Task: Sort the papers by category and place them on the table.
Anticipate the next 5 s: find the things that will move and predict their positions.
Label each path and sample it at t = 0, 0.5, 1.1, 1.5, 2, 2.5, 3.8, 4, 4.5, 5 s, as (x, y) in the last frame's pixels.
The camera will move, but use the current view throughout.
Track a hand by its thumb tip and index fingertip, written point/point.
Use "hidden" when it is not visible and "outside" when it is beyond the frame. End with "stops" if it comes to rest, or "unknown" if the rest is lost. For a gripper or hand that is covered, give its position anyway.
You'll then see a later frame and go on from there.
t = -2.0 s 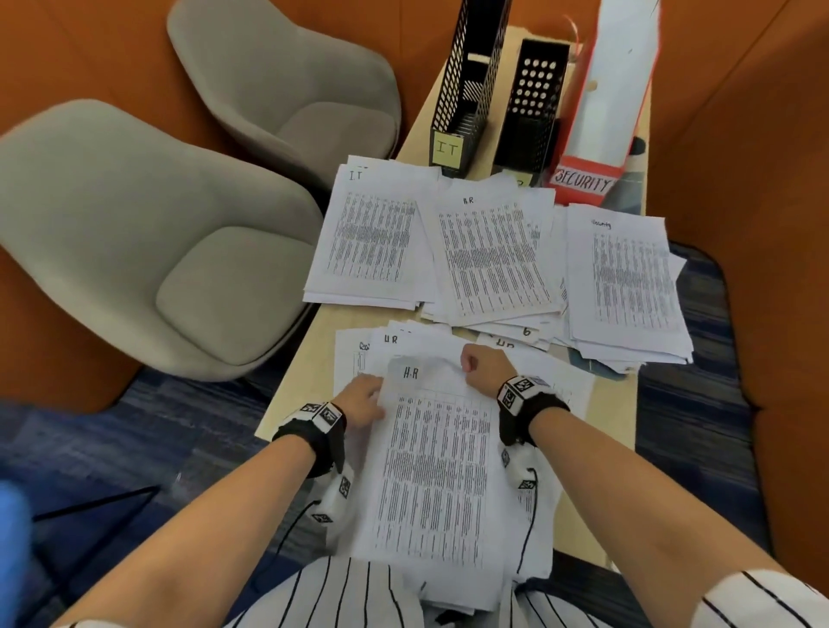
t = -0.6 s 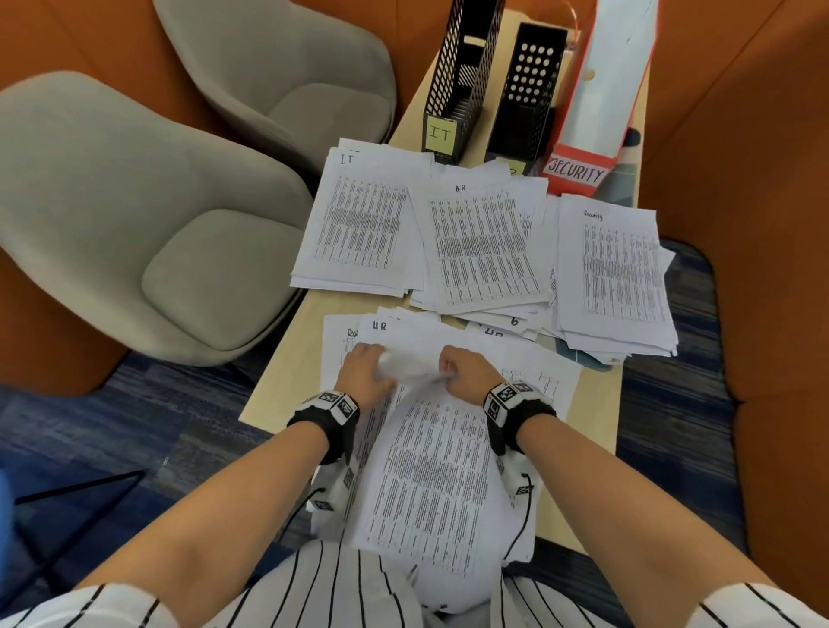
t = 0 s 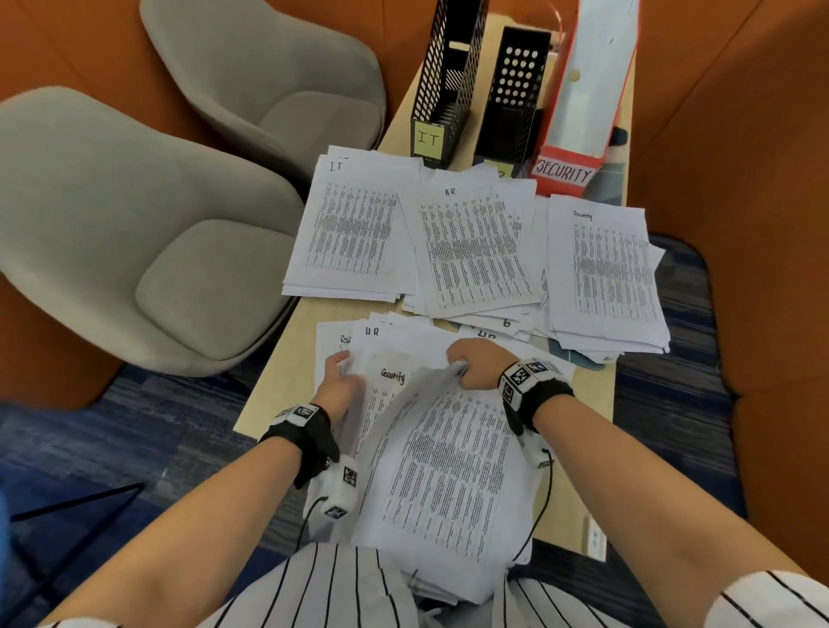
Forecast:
printed sheet marked HR: (447, 469) (432, 420) (427, 275) (487, 240) (481, 252) stops
printed sheet marked Security: (386, 395) (386, 395) (386, 395) (386, 395) (404, 477) (406, 468) (598, 276) stops
printed sheet marked Security: hidden hidden hidden hidden hidden hidden (401, 455) (401, 455) (440, 443) (441, 300)
left hand: (360, 375)/(357, 357) (424, 376)/(396, 332) (374, 269)/(369, 279) (357, 369)/(355, 359) (349, 388)/(356, 376) (367, 387)/(359, 384) (362, 393)/(345, 376) (374, 400)/(355, 382) (400, 404)/(379, 384) (416, 311)/(407, 318)
right hand: (467, 378)/(469, 376) (459, 330)/(459, 337) (470, 320)/(473, 320) (516, 272)/(553, 263) (426, 395)/(409, 382) (456, 376)/(459, 369) (601, 322)/(592, 340) (514, 349)/(535, 343) (461, 341)/(466, 340) (482, 380)/(479, 375)

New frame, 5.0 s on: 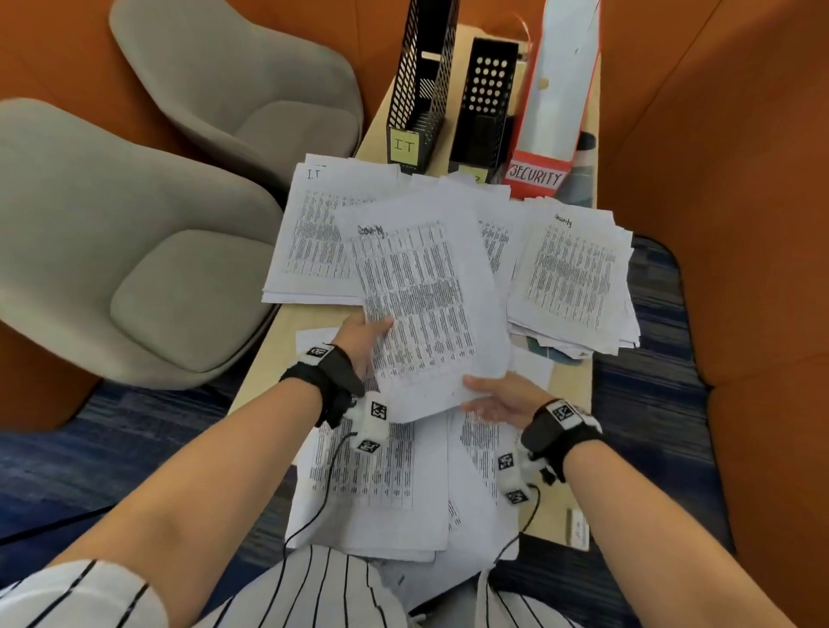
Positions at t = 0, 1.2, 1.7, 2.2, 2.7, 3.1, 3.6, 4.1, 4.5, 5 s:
printed sheet marked Security: (421, 302) (555, 273) stops
printed sheets marked HR: (382, 479) (393, 433) (390, 422) (398, 408) (389, 291) (451, 239) (444, 215) stops
printed sheet marked IT: hidden hidden hidden hidden (388, 462) (388, 462) (394, 456) (405, 389) (406, 340) (375, 314)
left hand: (396, 313)/(388, 321) (350, 390)/(343, 386) (339, 365)/(356, 360) (356, 338)/(367, 342) (349, 302)/(350, 284) (333, 370)/(315, 362) (314, 390)/(321, 388) (347, 361)/(354, 348) (353, 302)/(358, 288) (324, 256)/(340, 252)
right hand: (463, 379)/(460, 374) (443, 359)/(445, 333) (458, 374)/(473, 357) (463, 340)/(460, 335) (437, 345)/(438, 344) (473, 273)/(495, 288) (419, 387)/(436, 367) (484, 339)/(509, 294) (477, 296)/(480, 285) (466, 269)/(464, 282)

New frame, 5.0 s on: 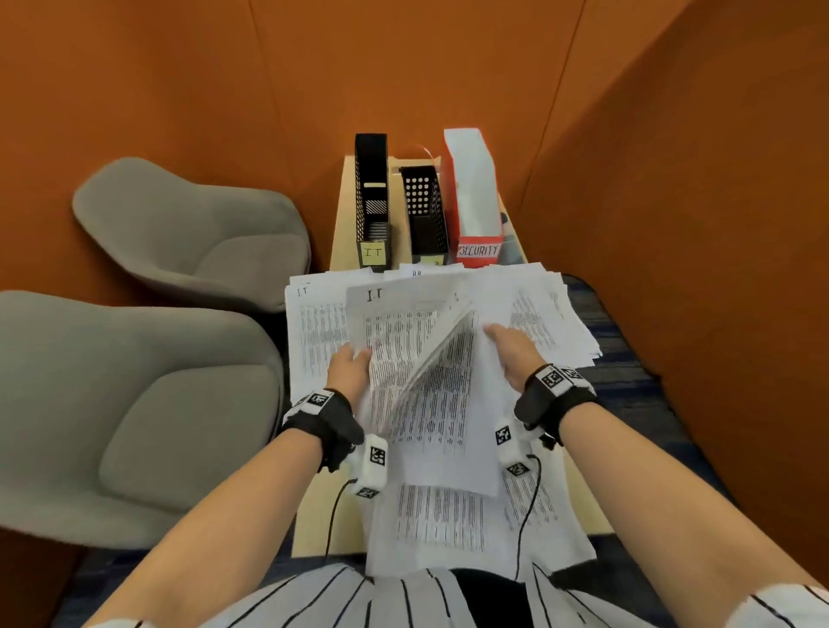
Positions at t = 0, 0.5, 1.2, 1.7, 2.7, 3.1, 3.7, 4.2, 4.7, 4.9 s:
printed sheet marked IT: (421, 382) (372, 344) (332, 335) stops
printed sheet marked HR: (440, 521) (440, 521) (452, 498) (452, 463) (438, 318) (438, 318) hidden hidden hidden hidden
unlabelled printed sheet: hidden hidden hidden hidden (471, 486) (470, 480) (439, 311) (445, 315) stops
printed sheet marked Security: (373, 421) (373, 421) (373, 421) (373, 421) (373, 421) (373, 421) (373, 421) (438, 459) (384, 448) (370, 441)
printed sheet marked Security: hidden hidden hidden hidden hidden hidden (508, 451) (508, 451) (481, 461) (485, 456)
left hand: (369, 349)/(377, 342) (330, 371)/(340, 367) (308, 355)/(299, 338) (404, 447)/(401, 427) (429, 454)/(420, 438) (425, 451)/(426, 448) (391, 363)/(384, 372) (392, 453)/(370, 460) (325, 447)/(316, 445) (309, 444)/(297, 447)
right hand: (479, 328)/(479, 338) (437, 323)/(453, 318) (439, 453)/(497, 412) (491, 404)/(491, 403) (498, 422)/(493, 386) (479, 418)/(481, 391) (464, 341)/(472, 345) (490, 424)/(526, 406) (494, 450)/(521, 425) (505, 432)/(515, 421)

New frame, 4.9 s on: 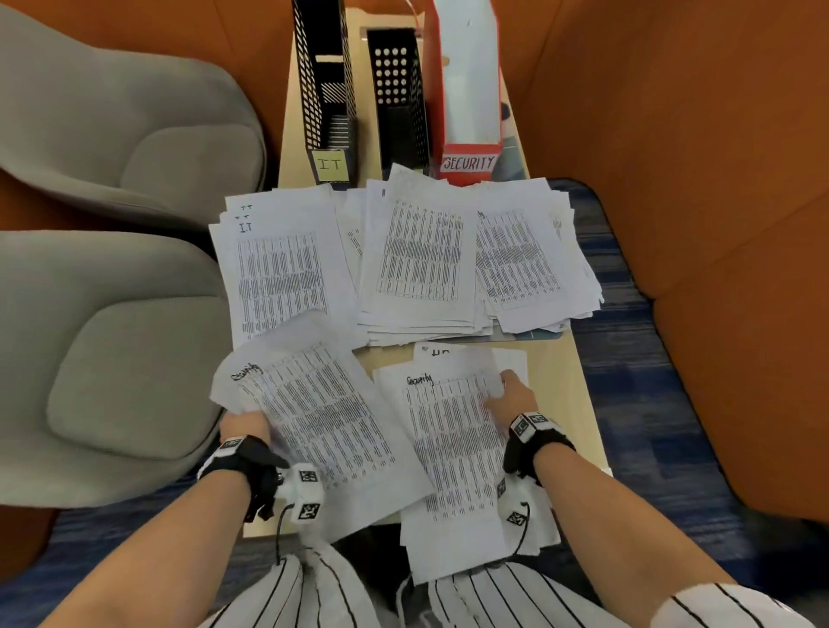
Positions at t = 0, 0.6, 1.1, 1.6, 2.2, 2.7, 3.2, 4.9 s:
printed sheet marked Security: (324, 421) (357, 436) (441, 448) (453, 423) (407, 306) (376, 270) (357, 271) (339, 340)
printed sheet marked Security: (456, 447) (501, 413) hidden hidden hidden hidden hidden hidden
printed sheet marked HR: (440, 351) (440, 351) (440, 351) hidden hidden hidden (261, 115) (241, 281)
left hand: (255, 419)/(244, 418) (316, 398)/(316, 400) (413, 419)/(380, 428) (425, 395)/(376, 396) (342, 282)/(345, 261) (282, 235)/(285, 213) (268, 248)/(266, 242) (296, 288)/(294, 304)
right hand: (484, 398)/(496, 383) (562, 376)/(549, 376) (501, 404)/(538, 400) (495, 380)/(501, 397) (506, 231)/(490, 248) (431, 205)/(421, 219) (379, 179)/(385, 210) (364, 352)/(387, 325)

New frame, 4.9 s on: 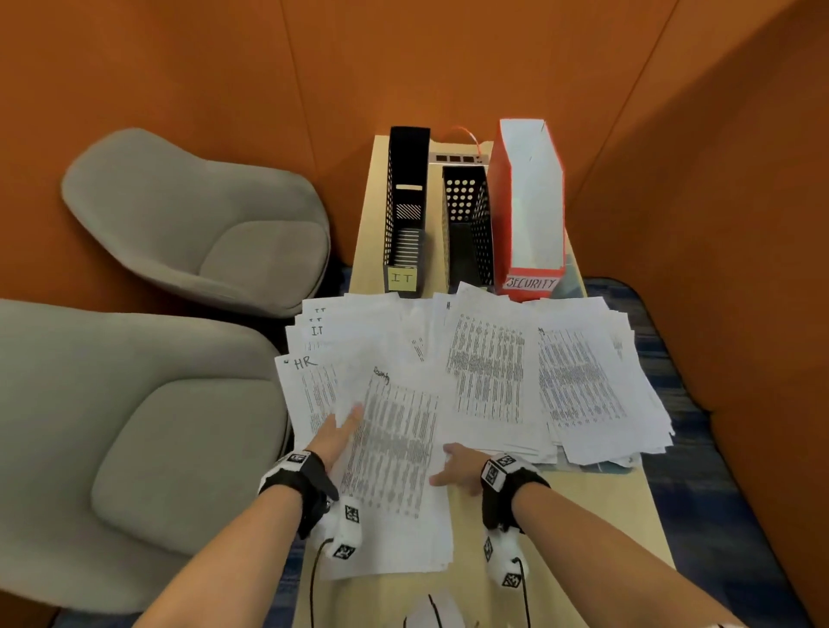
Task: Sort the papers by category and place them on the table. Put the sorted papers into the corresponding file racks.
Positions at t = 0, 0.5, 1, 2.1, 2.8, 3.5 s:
printed sheet marked Security: (392, 447) (440, 358) (601, 362) (590, 370) (587, 379) (629, 409)
printed sheet marked HR: (317, 395) (322, 394) (360, 415) (497, 291) (496, 350) (486, 364)
stack of Security papers: (593, 379) (593, 379) (593, 379) (593, 379) (605, 372) (645, 409)
left hand: (368, 406)/(359, 415) (397, 360)/(395, 353) (339, 417)/(310, 416) (469, 259)/(475, 267) (476, 391)/(482, 370) (499, 429)/(495, 422)
right hand: (427, 476)/(447, 442) (477, 409)/(485, 415) (636, 438)/(647, 425) (612, 400)/(648, 383) (625, 397)/(631, 402) (684, 452)/(679, 453)

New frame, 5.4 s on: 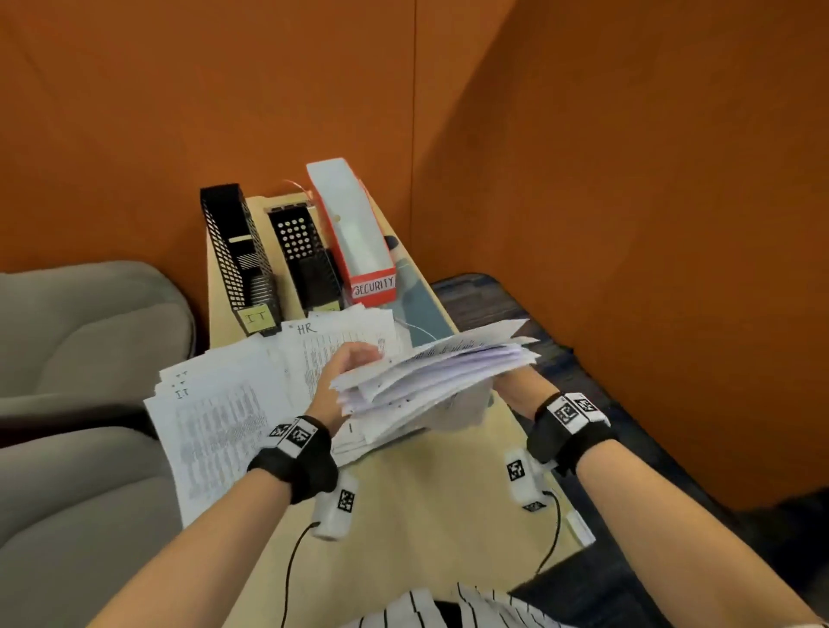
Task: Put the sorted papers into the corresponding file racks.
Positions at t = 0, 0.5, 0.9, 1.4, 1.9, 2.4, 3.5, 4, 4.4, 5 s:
stack of Security papers: (434, 375) (408, 412) (417, 383) (441, 375) (420, 370) (424, 425) (426, 431) (427, 291) (381, 210) (385, 101)
left hand: (377, 366)/(375, 354) (373, 373)/(362, 361) (364, 328)/(359, 333) (391, 357)/(345, 349) (336, 388)/(336, 372) (327, 438)/(335, 424) (344, 447)/(354, 427) (350, 319)/(354, 318) (367, 264)/(369, 262) (340, 377)/(324, 347)
right hand: (481, 372)/(476, 381) (440, 393)/(432, 361) (462, 349)/(457, 337) (488, 342)/(492, 344) (507, 395)/(500, 377) (499, 434)/(493, 413) (482, 440)/(483, 424) (509, 230)/(510, 228) (398, 248)/(397, 253) (414, 185)/(412, 182)

